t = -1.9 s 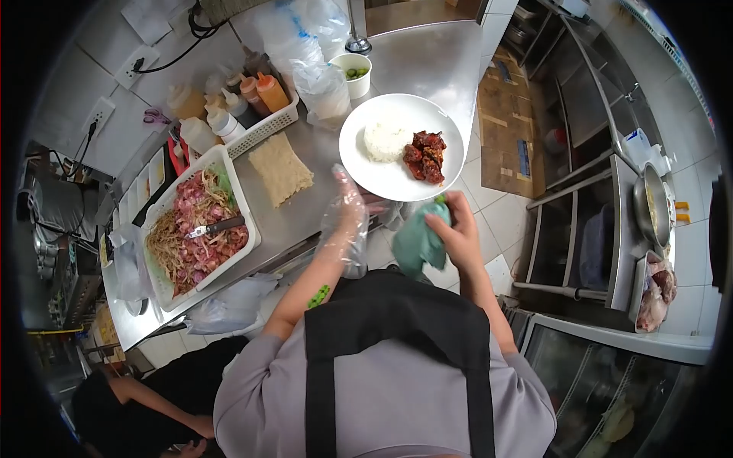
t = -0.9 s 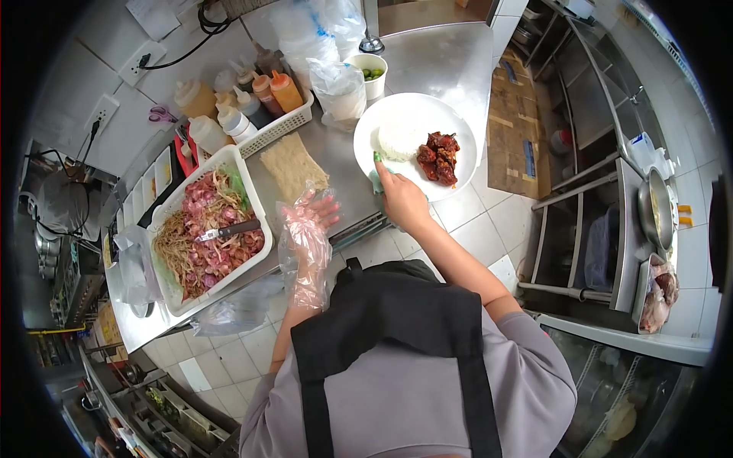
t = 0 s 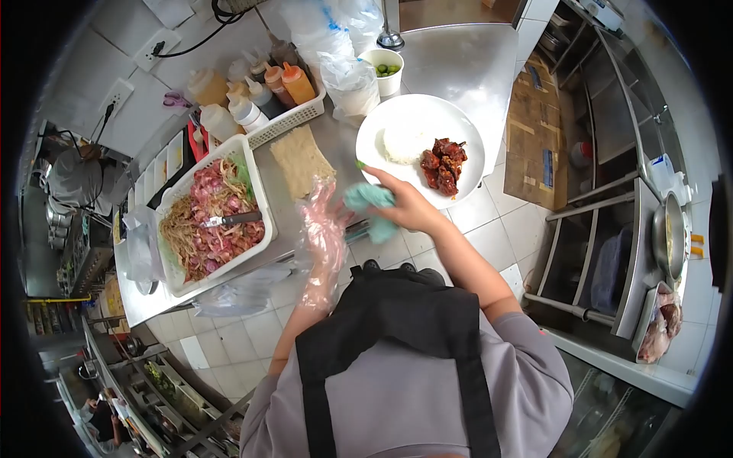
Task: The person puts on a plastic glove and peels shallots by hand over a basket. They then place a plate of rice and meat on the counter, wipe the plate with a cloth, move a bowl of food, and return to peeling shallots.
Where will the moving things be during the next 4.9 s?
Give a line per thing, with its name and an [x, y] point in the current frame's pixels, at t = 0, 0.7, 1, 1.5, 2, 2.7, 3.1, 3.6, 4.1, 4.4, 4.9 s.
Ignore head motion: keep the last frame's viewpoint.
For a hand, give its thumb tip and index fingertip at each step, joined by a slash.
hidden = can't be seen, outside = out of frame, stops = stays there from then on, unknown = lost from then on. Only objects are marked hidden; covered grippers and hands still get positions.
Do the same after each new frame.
white plate of rice and meat: [420, 151] [420, 151] [420, 151] [434, 144] [470, 68] [472, 41] stops
green cloth: [371, 207] [444, 105] [475, 112] [477, 127] [511, 98] [393, 39] [420, 46] [378, 149] stops
left hand: [299, 207]/[323, 186] [329, 178]/[346, 183] [319, 185]/[337, 184] [330, 197]/[332, 193] [346, 207]/[339, 202] [341, 264]/[330, 250] [325, 327]/[316, 310] [255, 347]/[254, 321] [149, 381]/[127, 360] [132, 358]/[116, 312] [110, 356]/[97, 316]
right hand: [378, 211]/[373, 166] [457, 106]/[448, 76] [482, 103]/[452, 88] [472, 111]/[469, 92] [512, 69]/[520, 63] [409, 25]/[397, 4] [415, 30]/[411, 8] [366, 166]/[341, 137] [237, 365]/[210, 346] [230, 360]/[202, 342] [202, 348]/[172, 332]

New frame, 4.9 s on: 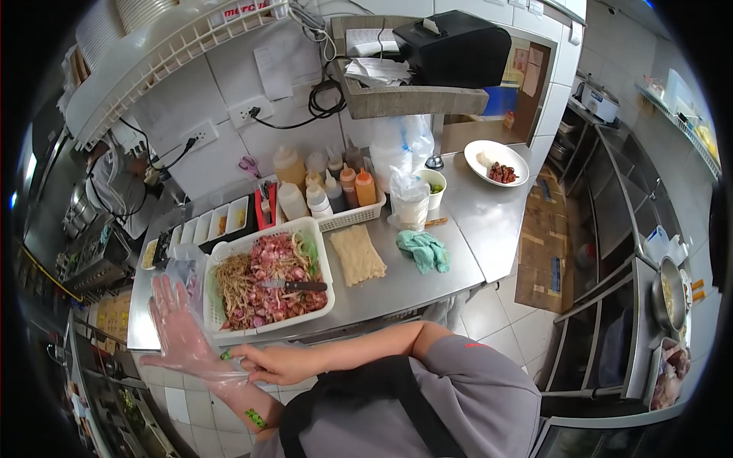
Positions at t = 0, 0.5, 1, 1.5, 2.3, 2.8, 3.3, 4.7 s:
square white bowl of yellow food: [150, 254] [150, 254] [150, 254] [150, 254] [148, 262] [118, 267] [288, 260] [400, 255]
left hand: [140, 349]/[138, 310] [118, 386]/[96, 373] [121, 364]/[122, 356] [112, 382]/[110, 376] [110, 392]/[113, 390] [103, 348]/[107, 339] [117, 319]/[121, 305] [173, 321]/[158, 311]
right hand: [255, 378]/[232, 354] [287, 325]/[275, 298] [251, 269]/[250, 256] [133, 281]/[137, 282] [155, 267]/[154, 267] [129, 263]/[132, 270] [320, 293]/[320, 285] [447, 254]/[446, 246]

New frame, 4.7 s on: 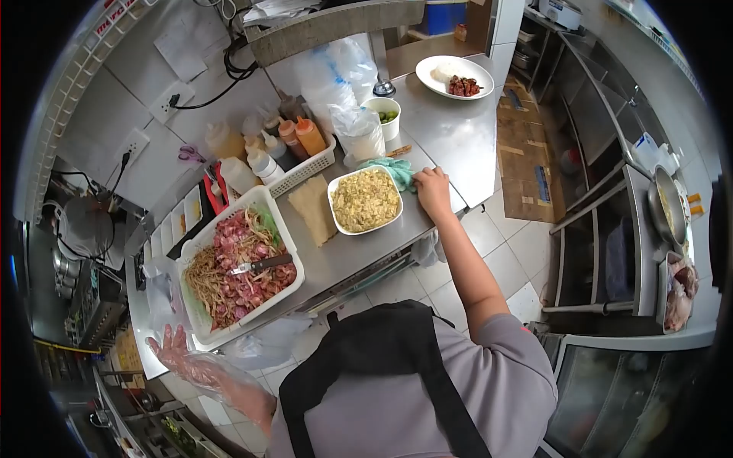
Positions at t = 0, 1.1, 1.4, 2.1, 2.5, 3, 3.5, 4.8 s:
small knife with dark handle: [262, 264] [262, 264] [262, 264] [262, 264] [262, 264] [254, 265] [272, 241] [231, 274]
wooden clothespin: [399, 151] [455, 240] [333, 319] [310, 304] hidden hidden hidden hidden
left hand: [162, 345]/[148, 339] [228, 401]/[225, 393] [256, 441]/[252, 433] outside/[261, 453] [264, 447]/[258, 440] [216, 368]/[203, 355] [204, 296]/[200, 288] [193, 292]/[200, 279]
right hand: [417, 185]/[415, 177] [448, 248]/[451, 249] [335, 325]/[338, 328] [311, 302]/[314, 309] [319, 317]/[326, 321] [274, 287]/[270, 283] [268, 255]/[256, 247] [208, 295]/[204, 281]

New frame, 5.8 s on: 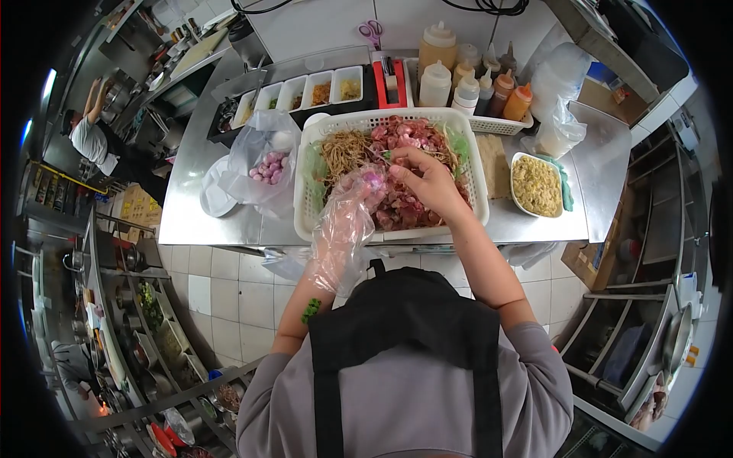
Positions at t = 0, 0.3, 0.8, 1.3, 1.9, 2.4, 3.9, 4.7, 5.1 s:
small knife with dark handle: [397, 161] [391, 176] [387, 177] [397, 157] [396, 176] [390, 182] [410, 163] [387, 183] [389, 180]
purple shallot: [373, 180] [368, 172] [363, 173] [366, 171] [358, 170] [362, 172] [364, 174] [368, 181] [370, 182]
right hand: [392, 173]/[390, 159] [388, 186]/[384, 165] [385, 186]/[380, 167] [397, 164]/[395, 148] [396, 182]/[389, 165] [386, 187]/[380, 167] [405, 170]/[407, 151] [390, 191]/[384, 171] [390, 185]/[383, 169]

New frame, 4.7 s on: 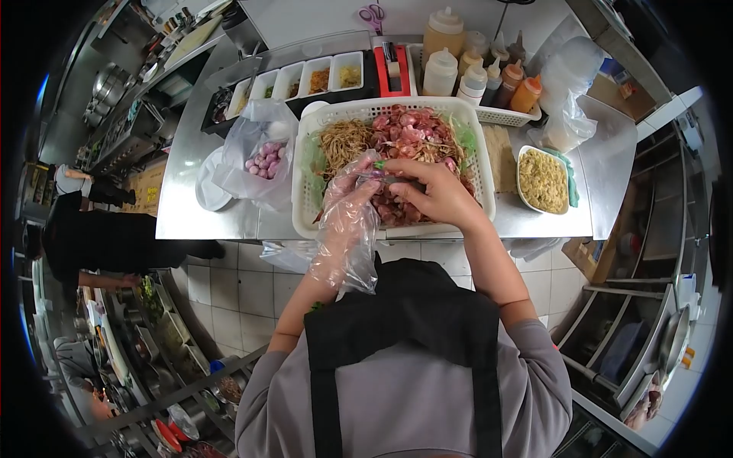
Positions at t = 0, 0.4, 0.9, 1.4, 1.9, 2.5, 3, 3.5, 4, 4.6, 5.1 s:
small knife with dark handle: [389, 176] [391, 172] [391, 171] [410, 152] [419, 146] [421, 153] [395, 172] [355, 188] [397, 166] [388, 168] [404, 163]
purple shallot: [370, 177] [372, 178] [370, 177] [376, 172] [246, 148] hidden hidden hidden hidden hidden hidden
reddish shallot: hidden hidden hidden hidden hidden hidden [337, 186] [325, 178] [368, 165] [369, 169] [374, 167]
left hand: [374, 185]/[369, 160] [375, 185]/[369, 161] [374, 183]/[366, 161] [373, 185]/[368, 162] [253, 143]/[245, 136] [378, 221]/[362, 215] [348, 188]/[336, 187] [338, 173]/[328, 166] [350, 165]/[363, 153] [362, 169]/[367, 154] [368, 168]/[374, 153]
right hand: [395, 190]/[388, 168] [395, 183]/[387, 165] [393, 183]/[384, 165] [413, 162]/[413, 145] [426, 161]/[437, 149] [434, 168]/[433, 161] [411, 191]/[399, 166] [372, 202]/[357, 189] [392, 181]/[391, 157] [380, 181]/[382, 163] [389, 166]/[393, 167]

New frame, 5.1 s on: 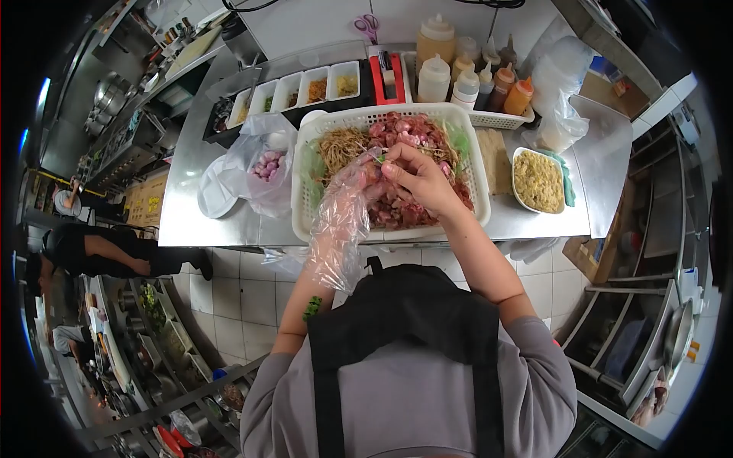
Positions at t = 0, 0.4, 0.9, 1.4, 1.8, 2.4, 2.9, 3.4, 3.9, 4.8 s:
small knife with dark handle: [399, 166] [397, 166] [417, 145] [401, 175] [397, 167] [401, 170] [401, 167] [399, 167] [397, 164] [400, 158]
left hand: [364, 172]/[370, 158] [362, 172]/[364, 160] [377, 176]/[383, 161] [365, 168]/[369, 150] [368, 170]/[370, 148] [363, 166]/[373, 153] [365, 167]/[374, 155] [370, 166]/[373, 153] [377, 167]/[382, 157] [377, 165]/[377, 153]
right hand: [384, 170]/[388, 171] [382, 171]/[386, 169] [406, 151]/[406, 148] [392, 186]/[388, 162] [400, 177]/[395, 155] [394, 181]/[387, 158] [395, 178]/[389, 159] [387, 174]/[386, 157] [386, 172]/[393, 161] [393, 163]/[399, 166]

